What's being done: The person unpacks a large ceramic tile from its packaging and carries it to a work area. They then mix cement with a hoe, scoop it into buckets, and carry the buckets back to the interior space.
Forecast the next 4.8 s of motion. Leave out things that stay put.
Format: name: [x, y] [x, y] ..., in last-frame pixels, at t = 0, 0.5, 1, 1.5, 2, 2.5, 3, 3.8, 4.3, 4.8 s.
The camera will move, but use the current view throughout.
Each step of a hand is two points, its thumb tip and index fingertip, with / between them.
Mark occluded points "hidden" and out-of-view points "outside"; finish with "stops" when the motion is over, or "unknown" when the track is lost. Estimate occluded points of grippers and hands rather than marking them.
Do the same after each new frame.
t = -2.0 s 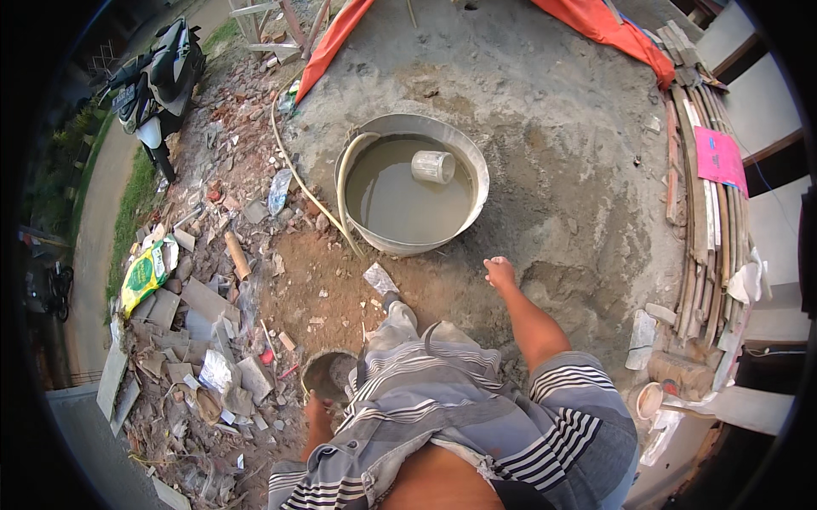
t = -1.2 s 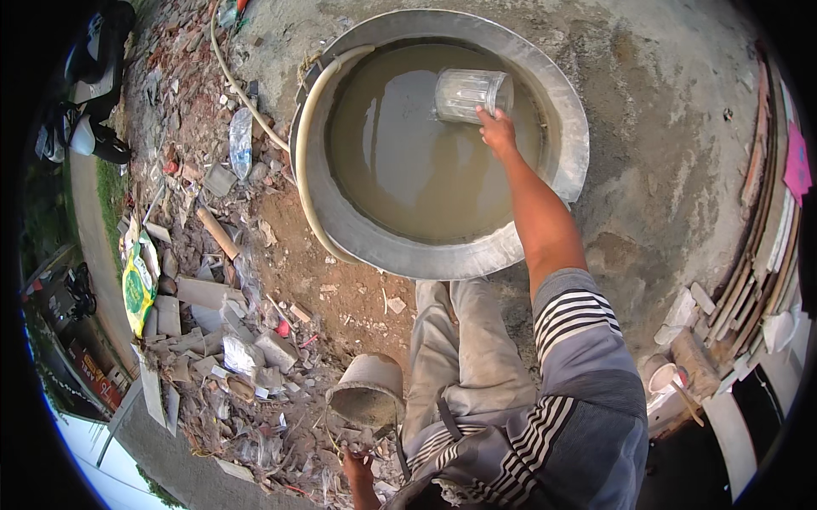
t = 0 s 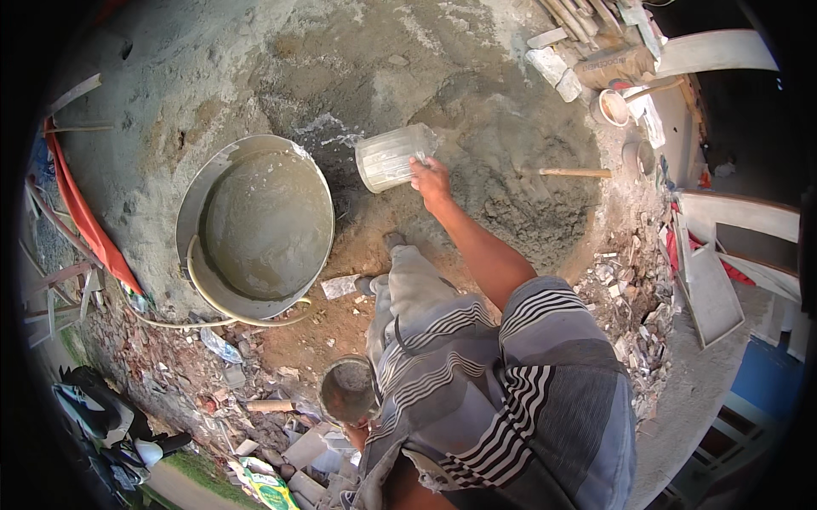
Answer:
clear plastic water scoop: [396, 157] [462, 82] [275, 217] [271, 229] stops
small cement bucket with yellow handle: [349, 389] [334, 371] [350, 382] [341, 335] [378, 269] [391, 242] [396, 234] stops
left hand: [364, 417]/[347, 417] [326, 419]/[341, 415] [337, 414]/[349, 412] [346, 363]/[359, 360] [364, 291]/[371, 297] [382, 252]/[377, 258] [392, 253]/[391, 258] [413, 200]/[405, 200] [406, 180]/[397, 178] [406, 180]/[397, 179]
right hand: [411, 159]/[420, 159] [494, 114]/[480, 117] [293, 231]/[303, 197] [348, 341]/[361, 339] [448, 273]/[447, 273] [577, 251]/[573, 251] [593, 162]/[604, 148] [596, 174]/[597, 168] [597, 179]/[599, 176] [597, 180]/[598, 178]

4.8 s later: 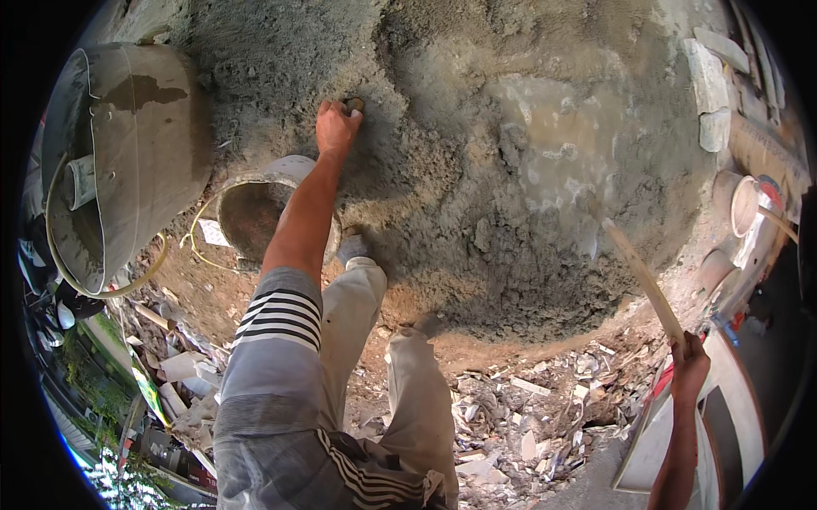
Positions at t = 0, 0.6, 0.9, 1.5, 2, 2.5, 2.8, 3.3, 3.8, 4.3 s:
hoe with wooden handle: [636, 265] [633, 273] [626, 263] [598, 277] [575, 276] [584, 276] [588, 274] [603, 268] [574, 253] [588, 252]
small brown stone: [354, 106] [337, 116] [186, 296] hidden hidden hidden hidden hidden hidden hidden
left hand: [357, 112]/[343, 105] [336, 124]/[339, 113] [227, 273]/[235, 227] [323, 481]/[313, 468] outside [348, 472]/[331, 460] [504, 409]/[490, 394] [619, 369]/[628, 351] [608, 370]/[589, 363] [587, 384]/[579, 365]
right hand: [681, 343]/[685, 338] [671, 345]/[678, 337] [664, 337]/[671, 334] [602, 356]/[608, 355] [569, 361]/[577, 357] [587, 360]/[591, 359] [600, 357]/[601, 355] [611, 343]/[607, 338] [564, 290]/[564, 288] [574, 278]/[579, 284]

